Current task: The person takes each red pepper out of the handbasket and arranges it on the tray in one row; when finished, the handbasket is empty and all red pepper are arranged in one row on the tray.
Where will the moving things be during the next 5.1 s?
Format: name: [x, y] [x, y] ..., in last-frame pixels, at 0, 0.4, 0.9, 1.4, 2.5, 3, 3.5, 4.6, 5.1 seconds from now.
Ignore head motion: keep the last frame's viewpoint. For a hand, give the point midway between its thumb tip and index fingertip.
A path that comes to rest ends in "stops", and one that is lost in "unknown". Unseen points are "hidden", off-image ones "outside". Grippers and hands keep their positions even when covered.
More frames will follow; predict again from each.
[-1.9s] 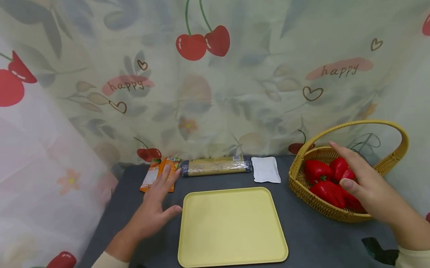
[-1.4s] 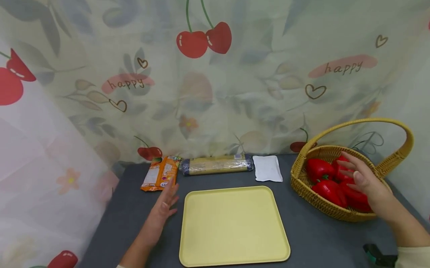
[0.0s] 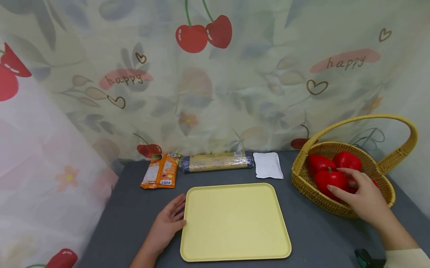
red bell pepper: [332, 183] [330, 179] [319, 171] [280, 184] [223, 195] [206, 194] [198, 190] [192, 189] [192, 190]
right hand: [328, 176] [330, 172] [318, 168] [282, 178] [226, 192] [211, 190] [202, 186] [196, 185] [209, 178]

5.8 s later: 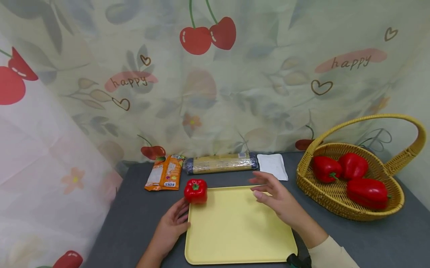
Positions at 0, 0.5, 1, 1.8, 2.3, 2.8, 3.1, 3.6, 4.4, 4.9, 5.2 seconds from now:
red bell pepper: [327, 169] [327, 169] [327, 169] [327, 169] [326, 167] [326, 166] [322, 169] [320, 172] [327, 165] [331, 161] [331, 161]
right hand: [252, 181] [279, 174] [314, 163] [345, 150] [335, 149] [320, 162] [314, 167] [313, 171] [322, 158] [326, 155] [327, 156]

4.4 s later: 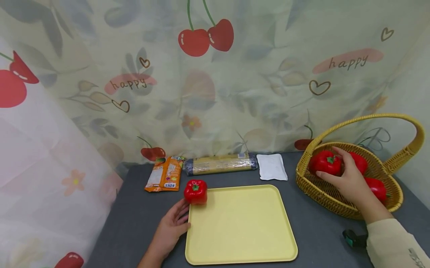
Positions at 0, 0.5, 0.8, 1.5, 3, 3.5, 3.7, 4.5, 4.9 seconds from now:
red bell pepper: [325, 164] [328, 160] [328, 160] [327, 160] [264, 178] [247, 186] [241, 188] [223, 192] [221, 191]
right hand: [321, 158] [325, 155] [326, 155] [325, 157] [263, 177] [247, 185] [241, 186] [225, 190] [222, 188]

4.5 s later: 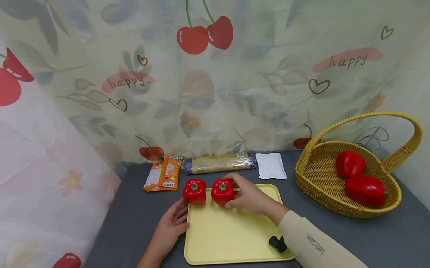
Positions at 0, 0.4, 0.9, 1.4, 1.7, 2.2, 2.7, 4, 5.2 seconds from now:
right hand: [224, 189] [221, 188] [219, 187] [219, 187] [219, 187] [220, 180] [233, 170] [304, 163] [384, 155]

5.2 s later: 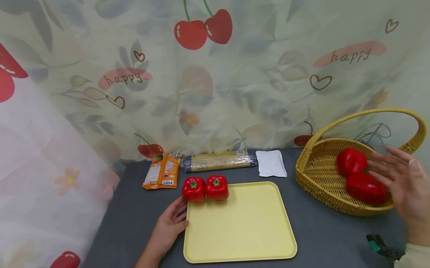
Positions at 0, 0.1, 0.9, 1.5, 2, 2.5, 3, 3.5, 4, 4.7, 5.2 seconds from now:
red bell pepper: [366, 188] [366, 188] [366, 188] [354, 191] [350, 190] [343, 188] [341, 187] [350, 178] [368, 171] [356, 168] [339, 168]
right hand: [386, 153] [389, 153] [374, 160] [347, 173] [337, 184] [341, 185] [339, 184] [349, 171] [367, 163] [351, 163] [336, 165]

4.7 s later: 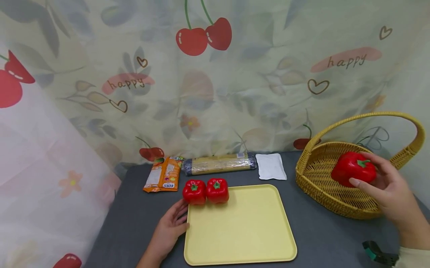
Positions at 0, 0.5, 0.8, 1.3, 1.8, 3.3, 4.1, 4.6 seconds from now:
red bell pepper: [354, 170] [337, 170] [325, 171] [301, 176] [279, 181] [244, 190] [241, 188] [240, 188]
right hand: [349, 165] [334, 167] [323, 169] [300, 175] [279, 178] [243, 186] [239, 185] [239, 185]

